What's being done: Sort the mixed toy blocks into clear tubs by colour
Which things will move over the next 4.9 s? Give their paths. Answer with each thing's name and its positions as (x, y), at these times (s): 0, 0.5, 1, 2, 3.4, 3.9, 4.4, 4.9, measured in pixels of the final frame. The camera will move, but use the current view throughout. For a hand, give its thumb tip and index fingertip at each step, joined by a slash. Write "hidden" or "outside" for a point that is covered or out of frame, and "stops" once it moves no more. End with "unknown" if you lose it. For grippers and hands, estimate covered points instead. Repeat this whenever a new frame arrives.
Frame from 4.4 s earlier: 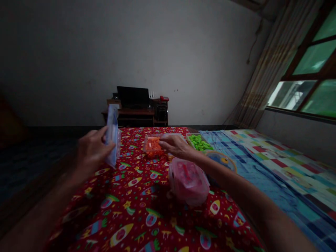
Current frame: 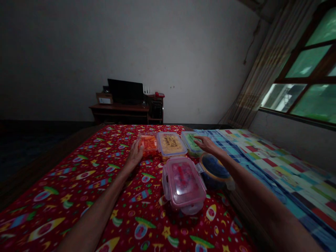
left hand: (141, 146)/(141, 139) (169, 206)/(167, 177) (181, 209)/(172, 179) (139, 228)/(142, 232) stops
right hand: (195, 141)/(194, 137) (231, 179)/(241, 166) (218, 185)/(226, 168) outside outside outside outside outside

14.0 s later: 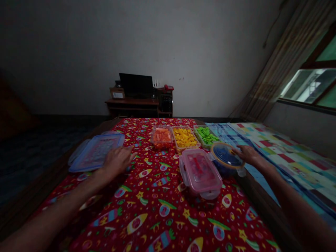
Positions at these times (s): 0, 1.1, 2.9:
pink rectangular lid: (200, 171) (201, 168) (89, 140)
round yellow-rimmed lid: (227, 155) (228, 146) hidden
left hand: (139, 155)/(134, 156) (193, 160)/(193, 158) (102, 144)/(107, 139)
right hand: (232, 149)/(235, 149) (237, 145)/(240, 148) (226, 154)/(223, 153)

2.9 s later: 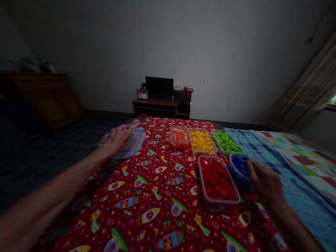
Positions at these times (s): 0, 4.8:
pink rectangular lid: (120, 133) (124, 139)
clear tub of yellow blocks: (202, 142) (208, 131)
clear tub of green blocks: (227, 143) (231, 132)
round tub of blue blocks: (242, 170) (249, 172)
left hand: (129, 137)/(132, 133) (202, 134)/(198, 124)
right hand: (248, 164)/(245, 162) (246, 135)/(248, 138)

